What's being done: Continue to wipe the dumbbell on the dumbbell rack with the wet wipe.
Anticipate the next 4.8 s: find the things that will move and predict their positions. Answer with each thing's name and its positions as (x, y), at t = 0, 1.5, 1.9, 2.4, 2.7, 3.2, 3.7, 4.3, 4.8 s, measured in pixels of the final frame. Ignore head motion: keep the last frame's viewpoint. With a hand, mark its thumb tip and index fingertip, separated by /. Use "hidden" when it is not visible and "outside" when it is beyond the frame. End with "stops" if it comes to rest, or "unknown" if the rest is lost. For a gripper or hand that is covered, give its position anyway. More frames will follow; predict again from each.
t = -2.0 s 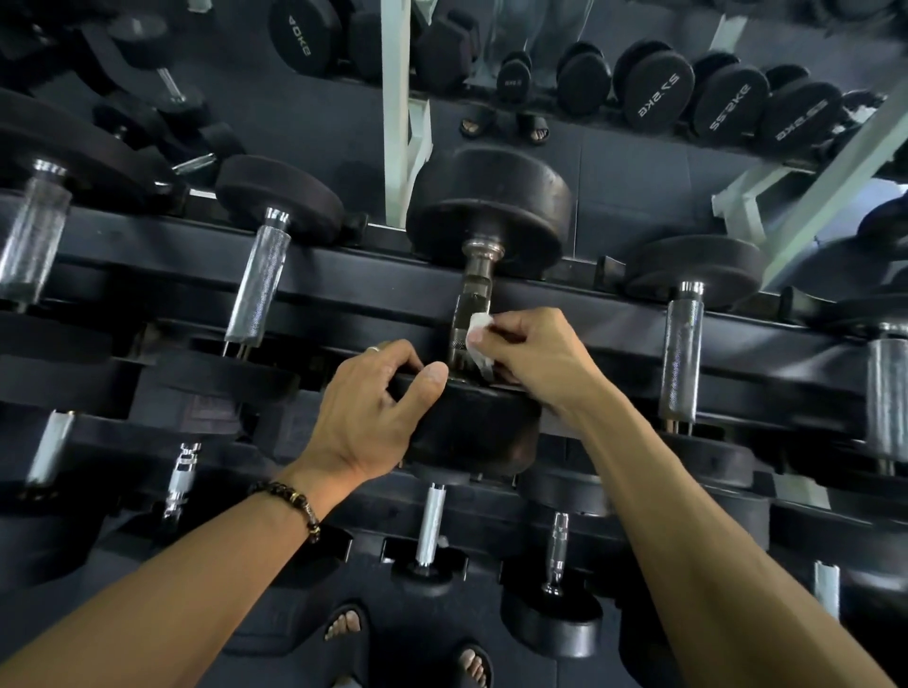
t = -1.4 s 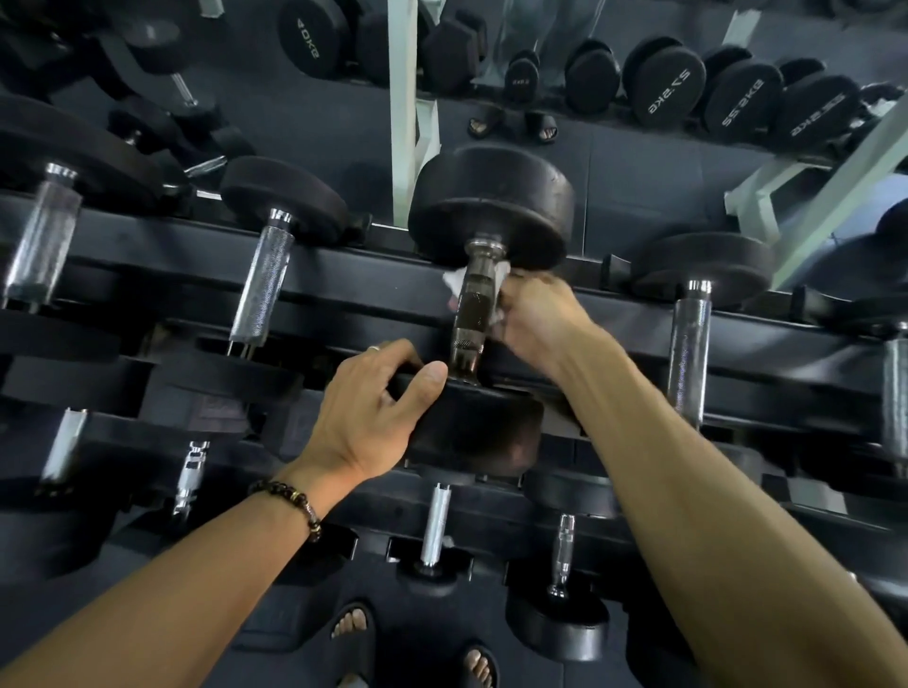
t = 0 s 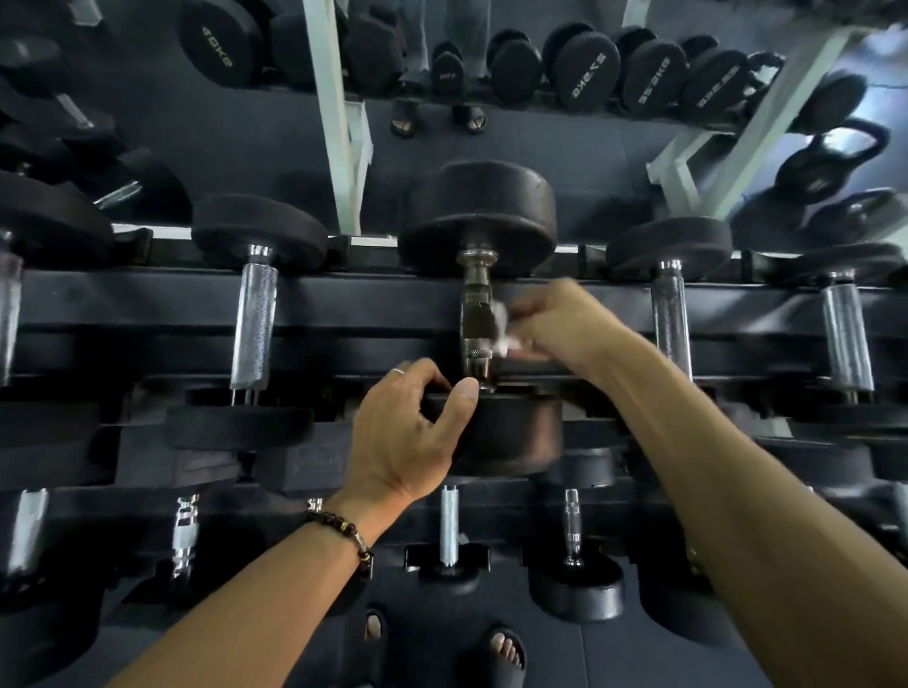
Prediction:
white wet wipe: (499, 329) (472, 284) (469, 285) (468, 348) (467, 267) (462, 330) (467, 332) (457, 376) (484, 363)
left hand: (468, 380)/(450, 410) (485, 290)/(475, 313) (489, 281)/(479, 308) (488, 349)/(473, 371) (486, 259)/(479, 282) (478, 323)/(475, 344) (462, 324)/(489, 327) (463, 383)/(474, 392) (499, 360)/(471, 359)
right hand: (507, 335)/(500, 343) (528, 365)/(506, 354) (526, 367)/(506, 361) (516, 364)/(503, 369) (512, 377)/(511, 373) (514, 383)/(520, 374) stops

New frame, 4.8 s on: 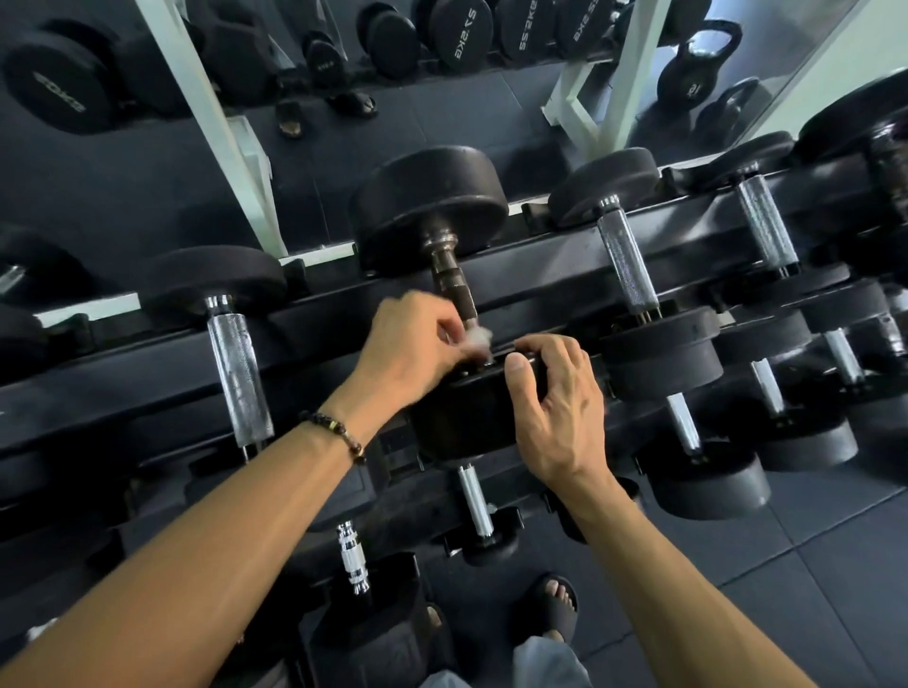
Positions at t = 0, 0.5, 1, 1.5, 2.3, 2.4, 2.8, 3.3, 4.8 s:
white wet wipe: (477, 342) (477, 323) (456, 264) (483, 317) (468, 315) (450, 255) (467, 348) (378, 471) (137, 493)
left hand: (490, 335)/(463, 342) (488, 328)/(462, 331) (470, 273)/(452, 270) (493, 322)/(485, 314) (475, 310)/(463, 321) (444, 260)/(445, 268) (462, 353)/(463, 353) (327, 471)/(343, 481) (98, 456)/(110, 427)
right hand: (516, 350)/(511, 347) (518, 350)/(513, 349) (519, 352)/(511, 348) (519, 351)/(509, 348) (519, 350)/(510, 349) (518, 349)/(509, 349) (515, 353)/(507, 340) (450, 447)/(431, 458) (193, 506)/(175, 510)

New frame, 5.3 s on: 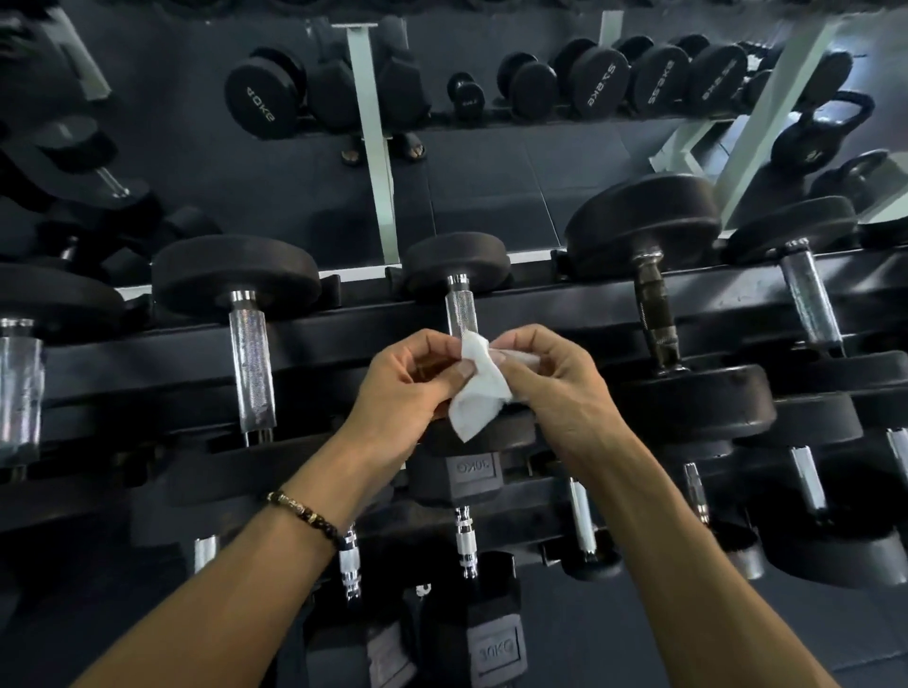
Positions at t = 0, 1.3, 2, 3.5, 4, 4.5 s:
white wet wipe: (480, 386) (472, 324) (457, 354) (479, 389) (478, 336) (483, 362)
left hand: (478, 366)/(477, 356) (481, 401)/(472, 416) (477, 414)/(468, 417) stops
right hand: (488, 356)/(491, 357) (476, 326)/(470, 309) (466, 355)/(451, 341) (480, 397)/(484, 396) (486, 338)/(477, 331) (494, 371)/(487, 362)

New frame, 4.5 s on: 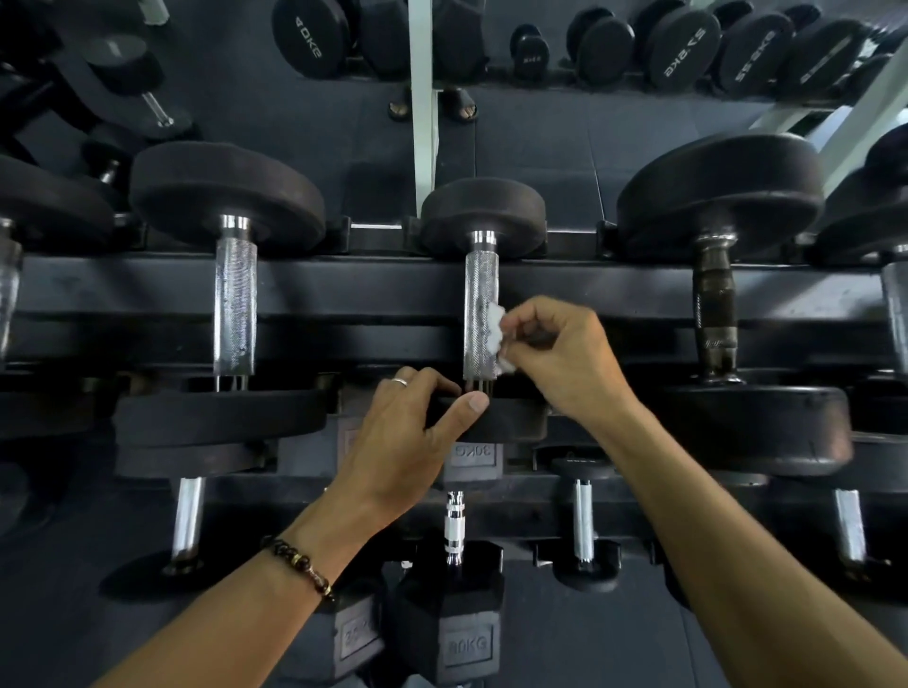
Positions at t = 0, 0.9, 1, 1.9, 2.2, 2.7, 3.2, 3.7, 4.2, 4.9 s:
white wet wipe: (497, 336) (503, 332) (501, 279) (505, 306) (474, 297) (465, 299) (494, 348) (481, 314) (477, 335) (495, 349)
right hand: (508, 349)/(501, 336) (502, 335)/(488, 323) (503, 285)/(496, 268) (507, 321)/(500, 303) (501, 289)/(493, 279) (504, 313)/(460, 300) (518, 276)/(473, 337) (553, 237)/(467, 329) (542, 248)/(473, 345) (516, 274)/(480, 354)

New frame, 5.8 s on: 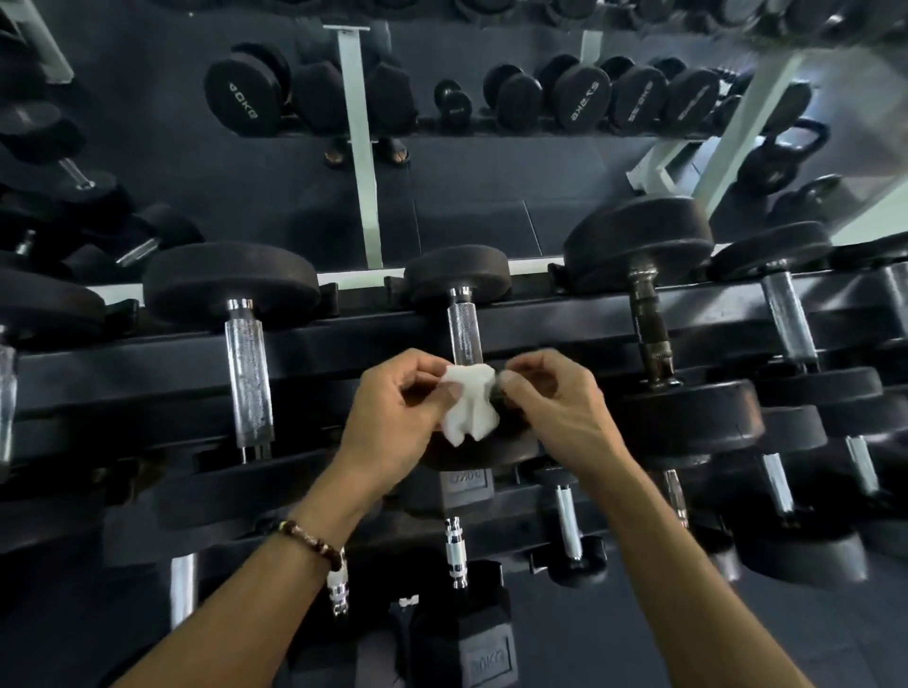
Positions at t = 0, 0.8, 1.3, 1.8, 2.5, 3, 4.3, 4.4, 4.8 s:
white wet wipe: (470, 400) (450, 314) (447, 323) (465, 383) (470, 407) (455, 376) (470, 300) (476, 311) (482, 315)
left hand: (457, 385)/(457, 376) (457, 306)/(450, 322) (456, 332)/(451, 328) (472, 384)/(467, 377) (475, 419)/(470, 417) (455, 376)/(451, 368) (479, 290)/(465, 300) (486, 310)/(478, 326) (480, 325)/(484, 321)
right hand: (504, 376)/(503, 373) (524, 404)/(500, 407) (530, 403)/(503, 405) (540, 403)/(510, 408) (491, 432)/(511, 400) (500, 429)/(513, 401) (505, 431)/(508, 419) stops

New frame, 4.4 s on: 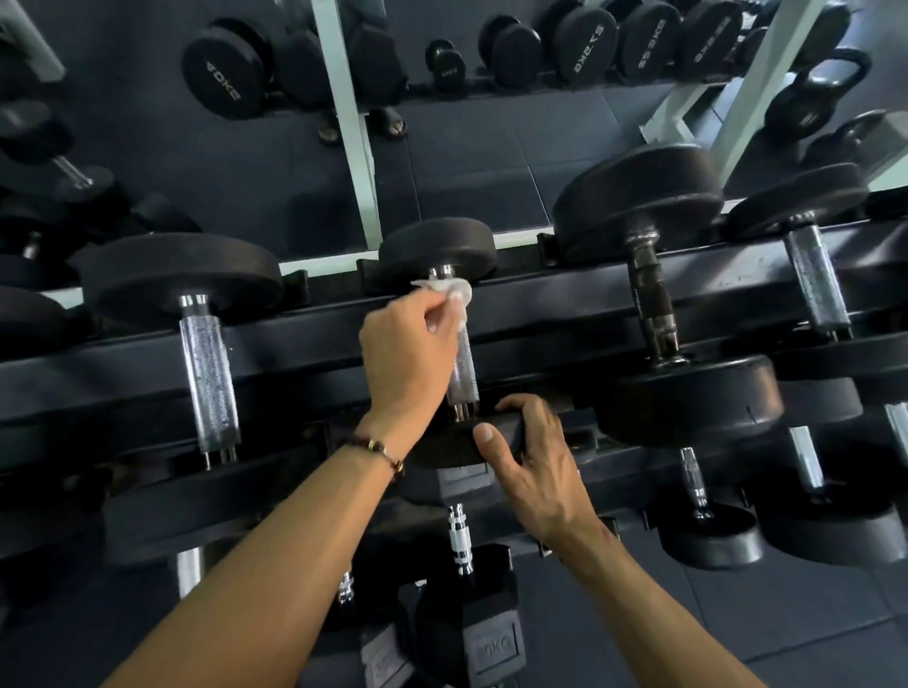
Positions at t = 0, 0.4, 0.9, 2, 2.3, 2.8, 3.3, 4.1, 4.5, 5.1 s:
white wet wipe: (450, 292) (459, 296) (465, 365) (488, 396) (471, 330) (452, 305) (437, 282) (416, 299) (418, 320) (425, 371)
left hand: (460, 291)/(454, 309) (457, 308)/(463, 303) (453, 371)/(463, 361) (474, 400)/(474, 409) (460, 339)/(453, 345) (427, 317)/(433, 340) (420, 298)/(429, 297) (427, 333)/(430, 313) (425, 349)/(435, 337) (413, 372)/(430, 379)
right hand: (483, 424)/(493, 408) (483, 427)/(493, 410) (477, 430)/(491, 399) (470, 432)/(493, 393) (471, 432)/(501, 381) (473, 429)/(495, 386) (469, 428)/(488, 392) (474, 427)/(489, 396) (477, 427)/(489, 397) (466, 431)/(483, 401)

